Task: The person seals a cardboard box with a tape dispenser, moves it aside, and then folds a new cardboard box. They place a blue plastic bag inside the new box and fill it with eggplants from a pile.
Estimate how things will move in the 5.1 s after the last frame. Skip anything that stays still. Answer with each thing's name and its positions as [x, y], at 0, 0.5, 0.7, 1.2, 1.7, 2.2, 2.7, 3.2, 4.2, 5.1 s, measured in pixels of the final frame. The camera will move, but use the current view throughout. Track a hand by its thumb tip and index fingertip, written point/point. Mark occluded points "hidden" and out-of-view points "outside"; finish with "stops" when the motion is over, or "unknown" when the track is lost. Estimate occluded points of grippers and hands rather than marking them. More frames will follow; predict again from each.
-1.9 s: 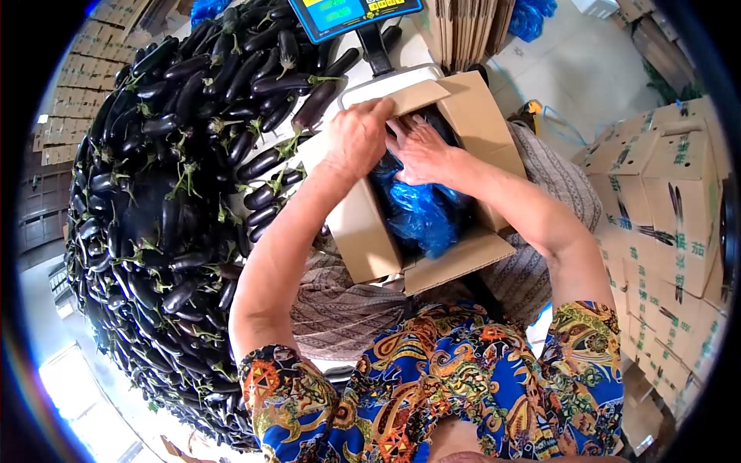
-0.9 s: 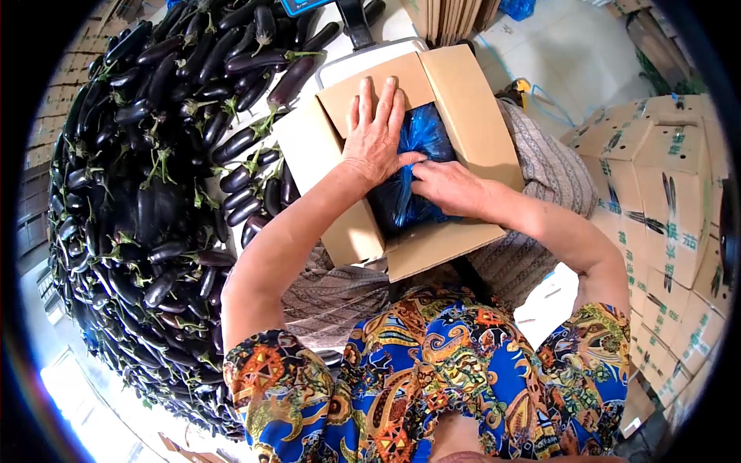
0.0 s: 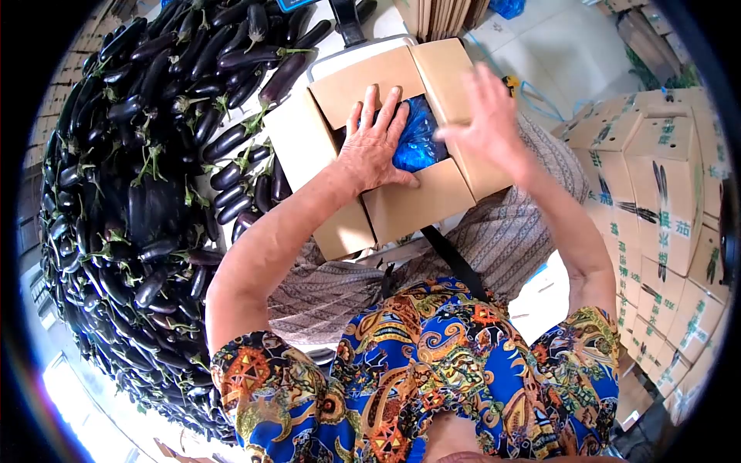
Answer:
cardboard box with green print: [391, 148] [370, 152] [373, 149] [396, 127] [392, 123] [393, 123] [375, 122] [365, 136] [364, 136] [359, 133]
left hand: [411, 185]/[404, 106] [390, 169]/[399, 118] [289, 109]/[248, 96] [344, 52]/[331, 44] [400, 80]/[389, 42] [386, 71]/[371, 38] [336, 186]/[323, 165] [304, 193]/[298, 174] [230, 191]/[208, 181] [286, 302]/[263, 301]
right hand: [448, 129]/[468, 77] [395, 181]/[400, 117] [398, 174]/[397, 124] [402, 136]/[402, 103] [407, 135]/[412, 99] [399, 135]/[408, 93] [397, 126]/[384, 91] [395, 135]/[379, 100] [395, 133]/[378, 101] [394, 126]/[383, 97]

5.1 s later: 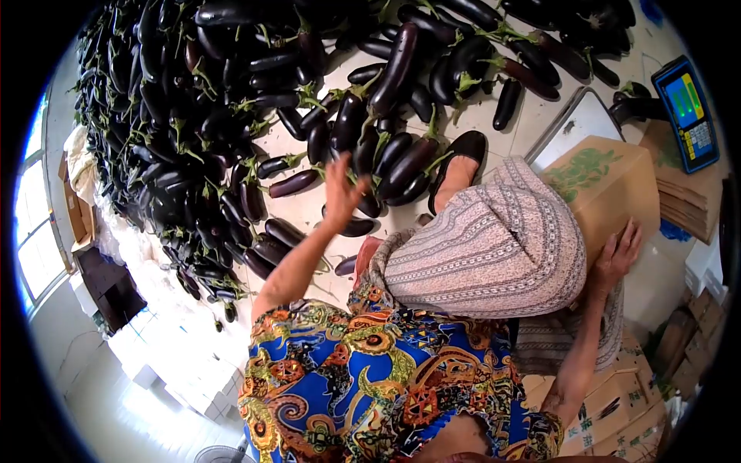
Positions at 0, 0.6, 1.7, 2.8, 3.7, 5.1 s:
cardboard box with green print: [596, 199] [604, 213] [612, 238] [614, 232] [613, 223] [613, 223]
yellow tape dispenser: hidden hidden [572, 305] [671, 329] [650, 248] [644, 246]
left hand: [369, 180]/[347, 153] [435, 177]/[440, 154] [654, 220]/[667, 207] [655, 212]/[668, 199] [672, 203]/[650, 213] [576, 129]/[568, 129]
right hand: [616, 236]/[631, 219] [609, 231]/[628, 217] [577, 312]/[588, 303] [663, 335]/[674, 321] [635, 265]/[664, 249] [638, 270]/[661, 257]

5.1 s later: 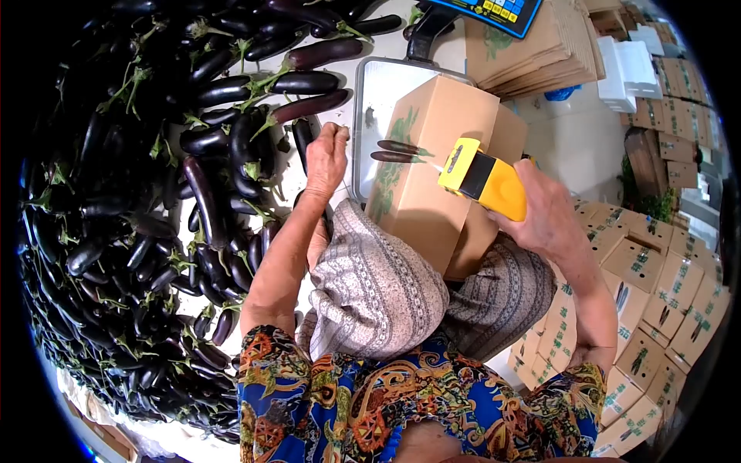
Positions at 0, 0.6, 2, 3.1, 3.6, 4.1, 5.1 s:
yellow tape dispenser: [484, 182] [484, 189] [600, 236] [604, 192] [604, 181] [530, 199] [510, 199]
left hand: [345, 129]/[341, 135] [400, 104]/[402, 91] [486, 119]/[484, 91] [486, 159]/[485, 175] [474, 171]/[473, 179] [349, 138]/[343, 148] [374, 155]/[369, 156]
right hand: [498, 209]/[517, 174] [498, 212]/[516, 177] [595, 252]/[611, 234] [598, 231]/[607, 179] [586, 233]/[602, 183] [532, 233]/[548, 188] [522, 221]/[531, 183]

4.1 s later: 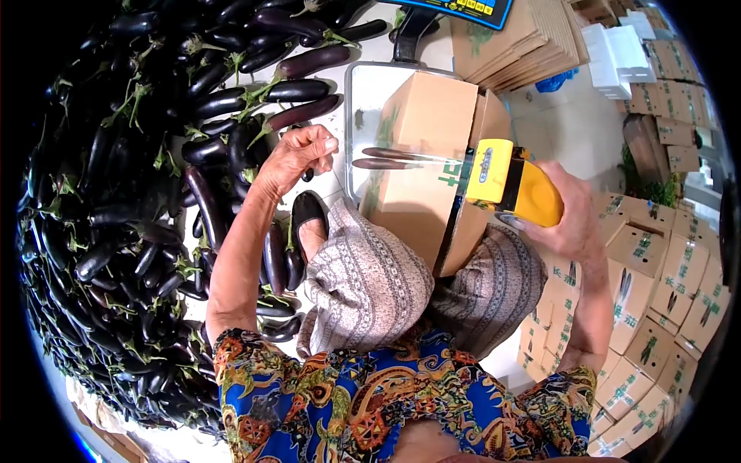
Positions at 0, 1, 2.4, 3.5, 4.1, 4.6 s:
cardboard box with green print: [434, 171] [436, 169] [452, 185] [456, 182] [428, 179] [435, 157]
yellow tape dispenser: [513, 185] [496, 189] [489, 189] [510, 202] [503, 200] [505, 170]
left hand: [334, 140]/[330, 151] [366, 157]/[361, 158] [471, 119]/[482, 95] [471, 114]/[486, 100] [358, 132]/[363, 140] [377, 125]/[394, 134]
right hand: [517, 220]/[530, 172] [510, 211]/[515, 170] [508, 208]/[516, 172] [520, 220]/[531, 189] [501, 214]/[513, 187] [511, 196]/[531, 168]

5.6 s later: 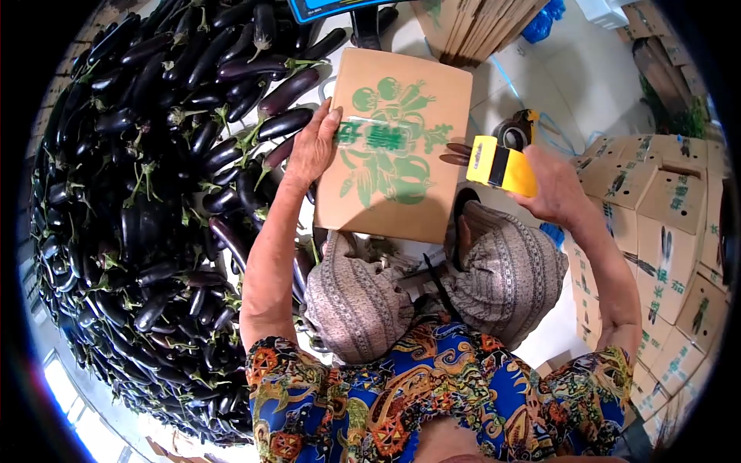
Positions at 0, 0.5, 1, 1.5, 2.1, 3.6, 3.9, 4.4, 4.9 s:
cardboard box with green print: [394, 145] [391, 152] [434, 165] [413, 145] [375, 143] [438, 151] [463, 169] [449, 172] [383, 170]
yellow tape dispenser: [501, 167] [483, 167] [517, 167] [429, 131] [492, 169] [570, 128] [538, 128] [495, 124] [471, 127]
left hand: [334, 111]/[327, 102] [332, 111]/[343, 120] [367, 120]/[393, 127] [402, 73]/[374, 57] [348, 75]/[334, 76] [491, 143]/[470, 74] [466, 187]/[489, 148] [350, 209]/[374, 220] [282, 181]/[312, 175]
right hand: [513, 192]/[527, 155] [485, 187]/[499, 161] [526, 190]/[536, 151] [460, 160]/[471, 118] [502, 188]/[515, 156] [585, 125]/[571, 129] [547, 120]/[534, 114] [491, 108]/[481, 110] [480, 120]/[459, 102]

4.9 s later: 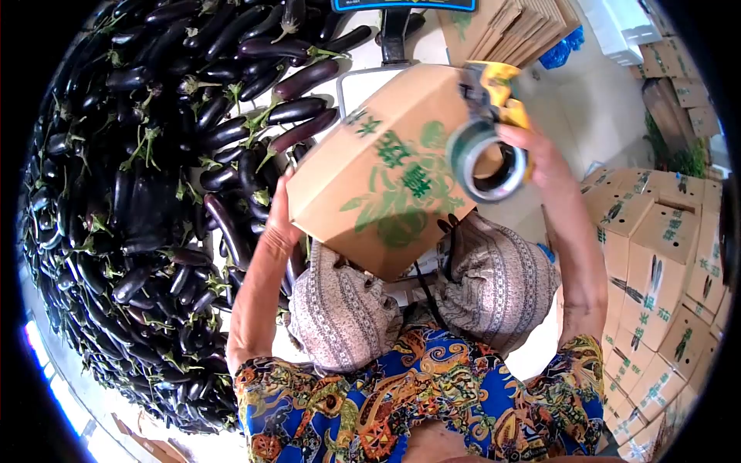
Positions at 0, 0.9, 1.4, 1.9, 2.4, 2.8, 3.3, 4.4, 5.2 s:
cardboard box with green print: [388, 171] [441, 158] [442, 159] [442, 159] [442, 159] [442, 159] [442, 159] [442, 159] [436, 167]
yellow tape dispenser: [491, 137] [547, 175] [475, 160] [469, 161] [473, 154] [477, 145] [482, 144] [434, 151] [433, 150]
left hand: [290, 165]/[320, 165] [411, 87]/[420, 90] [424, 124]/[427, 144] [403, 129]/[425, 150] [409, 157]/[425, 150] [408, 151]/[415, 125] [412, 136]/[405, 155] [278, 133]/[280, 148] [357, 144]/[353, 144]
right hand: [501, 130]/[482, 112] [543, 209]/[552, 158] [475, 197]/[495, 148] [468, 196]/[480, 137] [466, 198]/[476, 137] [477, 171]/[479, 117] [469, 194]/[482, 133] [452, 180]/[461, 134] [447, 178]/[448, 134]

